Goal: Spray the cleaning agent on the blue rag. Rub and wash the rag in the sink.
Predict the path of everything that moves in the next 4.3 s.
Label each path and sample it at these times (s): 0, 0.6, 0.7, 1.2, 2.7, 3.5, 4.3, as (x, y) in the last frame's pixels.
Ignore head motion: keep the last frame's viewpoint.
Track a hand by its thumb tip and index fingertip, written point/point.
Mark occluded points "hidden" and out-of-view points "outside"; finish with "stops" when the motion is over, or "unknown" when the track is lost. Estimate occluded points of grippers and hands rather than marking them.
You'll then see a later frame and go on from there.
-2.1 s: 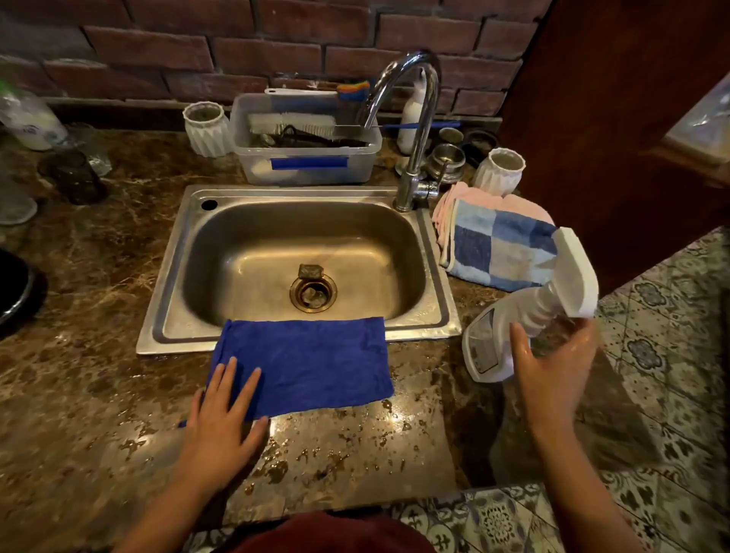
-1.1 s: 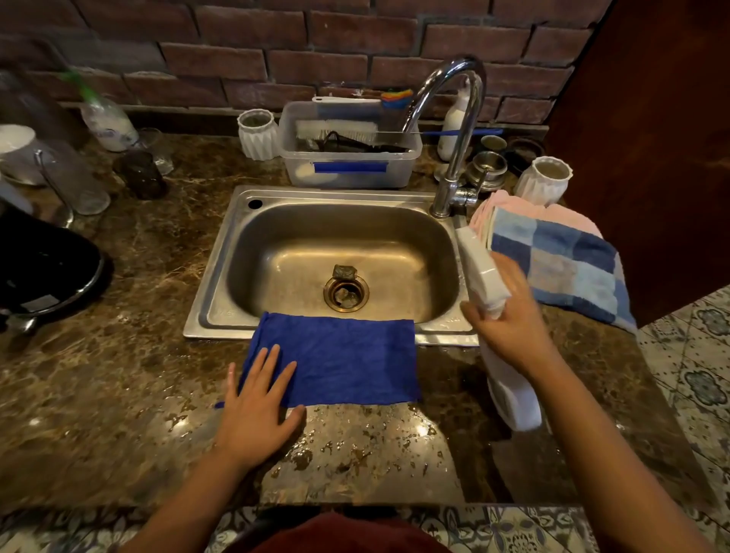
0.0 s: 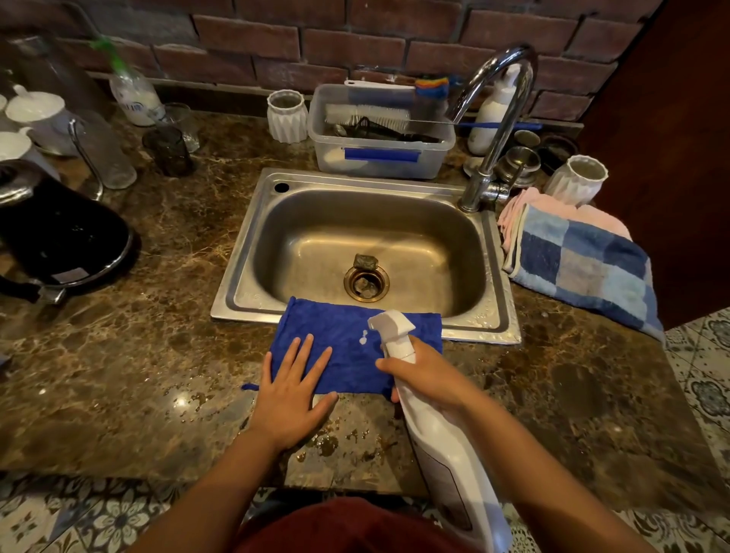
blue rag: (351, 348) (351, 348) (351, 348) (351, 348) (355, 353) (380, 258) (376, 200)
white spray bottle: (439, 439) (463, 431) (486, 410) (573, 336) (590, 342) stops
left hand: (338, 388)/(327, 343) (336, 389)/(326, 343) (336, 389)/(327, 343) (337, 390)/(326, 344) (314, 328)/(317, 327) (359, 227)/(374, 224) (349, 175)/(367, 167)
right hand: (372, 361)/(381, 349) (416, 342)/(419, 331) (444, 325)/(445, 313) (571, 277)/(603, 262) (396, 338)/(403, 326) (393, 220)/(385, 217) (398, 170)/(399, 136)

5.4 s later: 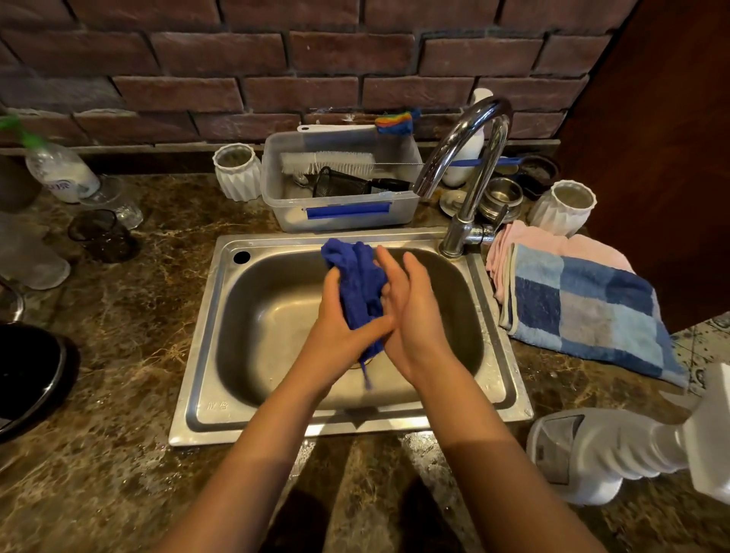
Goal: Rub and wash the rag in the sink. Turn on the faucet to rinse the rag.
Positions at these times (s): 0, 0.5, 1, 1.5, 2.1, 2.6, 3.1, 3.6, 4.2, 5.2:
blue rag: (358, 285) (385, 319) (392, 297) (396, 280) (393, 268) (397, 268) (391, 271) (381, 277) (377, 248) (377, 272)
left hand: (384, 309)/(361, 261) (399, 338)/(397, 278) (381, 301)/(380, 280) (376, 271)/(379, 256) (377, 256)/(379, 243) (382, 256)/(384, 244) (376, 259)/(379, 246) (354, 262)/(362, 256) (380, 242)/(394, 252) (367, 234)/(359, 239)
right hand: (400, 258)/(368, 250) (401, 264)/(380, 240) (405, 248)/(403, 248) (440, 235)/(435, 239) (505, 208)/(504, 218) (510, 208)/(505, 218) (508, 215)/(516, 220) (401, 265)/(407, 249) (383, 230)/(380, 241) (393, 258)/(385, 253)

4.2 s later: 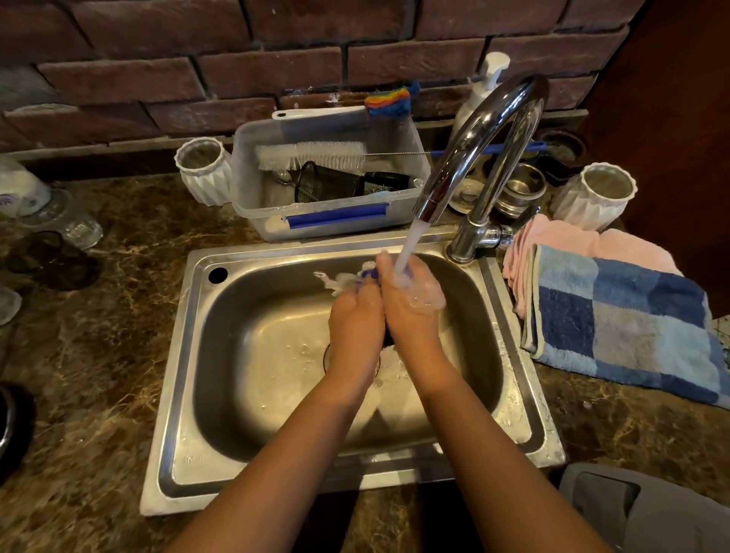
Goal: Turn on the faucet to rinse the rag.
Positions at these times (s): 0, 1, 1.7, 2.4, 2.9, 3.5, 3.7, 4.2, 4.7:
blue rag: (371, 277) (373, 302) (387, 312) (372, 323) (394, 313) (382, 320) (379, 304) (384, 357) (384, 305)
left hand: (374, 268)/(393, 278) (357, 255)/(350, 257) (382, 274)/(378, 267) (364, 274)/(375, 293) (383, 303)/(397, 262) (376, 260)/(388, 273) (351, 268)/(364, 260) (389, 262)/(385, 283) (378, 296)/(373, 281)
right hand: (376, 254)/(374, 270) (391, 287)/(380, 280) (396, 292)/(382, 271) (387, 286)/(375, 298) (415, 285)/(390, 271) (395, 270)/(377, 291) (403, 282)/(409, 265) (395, 266)/(369, 276) (395, 294)/(402, 253)

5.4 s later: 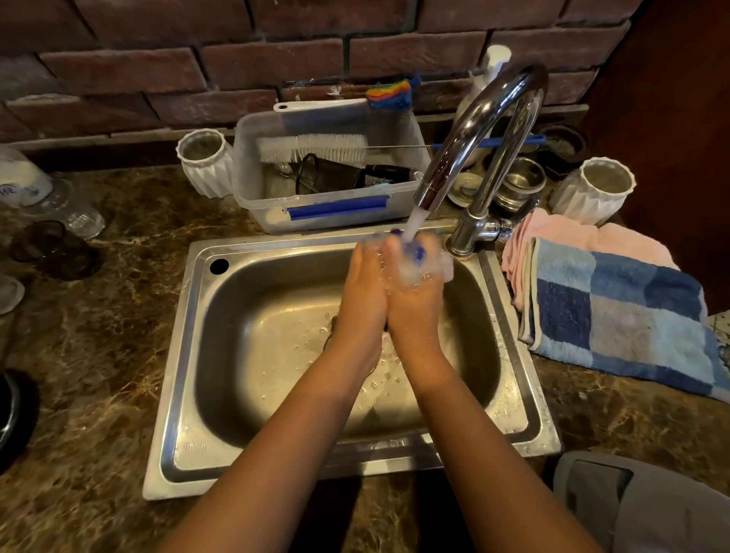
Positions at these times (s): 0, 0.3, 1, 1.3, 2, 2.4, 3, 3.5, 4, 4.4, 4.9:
blue rag: (411, 251) (401, 319) (371, 259) (373, 260) (367, 247) (368, 287) (376, 253) (361, 281) (404, 257) (402, 313) (396, 275)
left hand: (385, 241)/(398, 237) (394, 271)/(392, 268) (392, 254)/(384, 240) (365, 248)/(377, 250) (378, 232)/(391, 247) (353, 254)/(376, 246) (408, 234)/(399, 231) (355, 239)/(372, 248) (372, 236)/(388, 233) (388, 246)/(403, 279) (376, 240)/(376, 222)
right hand: (382, 244)/(388, 235) (384, 260)/(377, 270) (380, 246)/(369, 248) (387, 252)/(379, 243) (385, 245)/(379, 254) (392, 258)/(415, 214) (399, 235)/(382, 235) (381, 268)/(377, 244) (375, 239)/(373, 226) (394, 242)/(390, 257) (400, 246)/(380, 246)

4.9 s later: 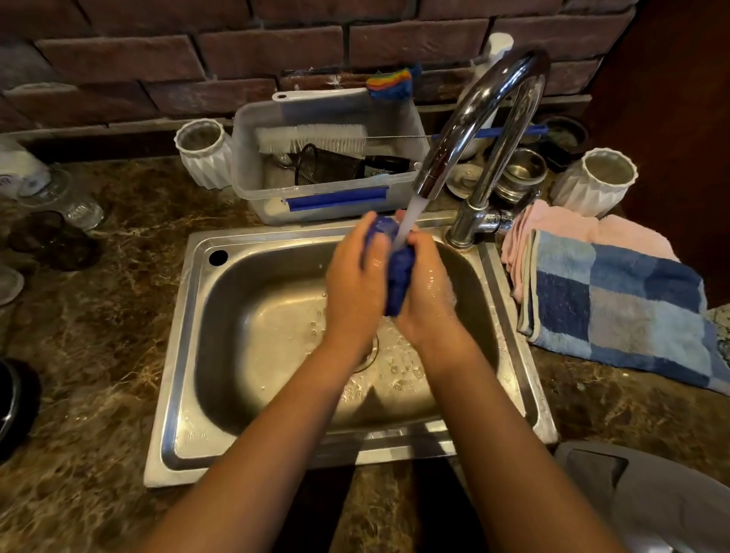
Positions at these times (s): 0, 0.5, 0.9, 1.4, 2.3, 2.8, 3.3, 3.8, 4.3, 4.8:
blue rag: (395, 265) (388, 323) (394, 272) (385, 303) (371, 304) (388, 291) (400, 288) (377, 301) (378, 264) (369, 286)
left hand: (374, 229)/(375, 212) (388, 235)/(391, 251) (387, 239)/(401, 235) (375, 231)/(387, 247) (374, 253)/(384, 250) (390, 262)/(394, 251) (377, 258)/(387, 257) (372, 249)/(378, 261) (398, 246)/(392, 246) (349, 259)/(366, 262)
right hand: (399, 236)/(379, 235) (400, 252)/(377, 265) (412, 249)/(396, 238) (393, 254)/(376, 265) (388, 268)/(387, 266) (413, 262)/(388, 266) (419, 261)/(422, 249) (391, 274)/(375, 297) (389, 250)/(367, 249) (374, 282)/(386, 266)

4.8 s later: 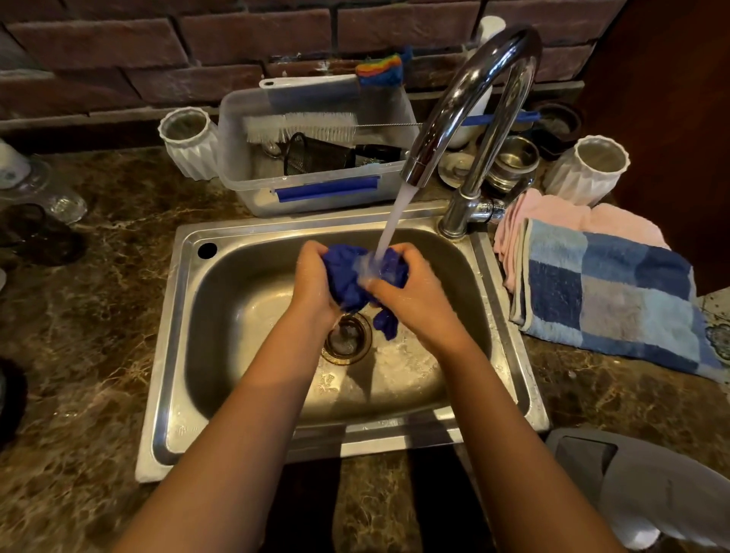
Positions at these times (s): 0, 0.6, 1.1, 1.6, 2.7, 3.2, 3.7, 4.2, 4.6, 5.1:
blue rag: (360, 277) (372, 285) (355, 255) (387, 265) (377, 255) (377, 279) (373, 248) (370, 282) (389, 252) (392, 292)
left hand: (339, 250)/(357, 253) (340, 240)/(368, 247) (378, 232)/(380, 235) (394, 239)/(378, 216) (397, 244)/(389, 233) (356, 244)/(371, 252) (389, 237)/(392, 234) (346, 239)/(363, 246) (374, 231)/(400, 227) (380, 238)/(399, 263)
right hand: (365, 274)/(377, 257) (407, 244)/(376, 247) (372, 233)/(362, 241) (398, 231)/(395, 216) (389, 247)/(360, 247) (400, 258)/(382, 268) (381, 236)/(363, 239) (402, 254)/(389, 243) (371, 237)/(366, 225) (389, 212)/(377, 226)

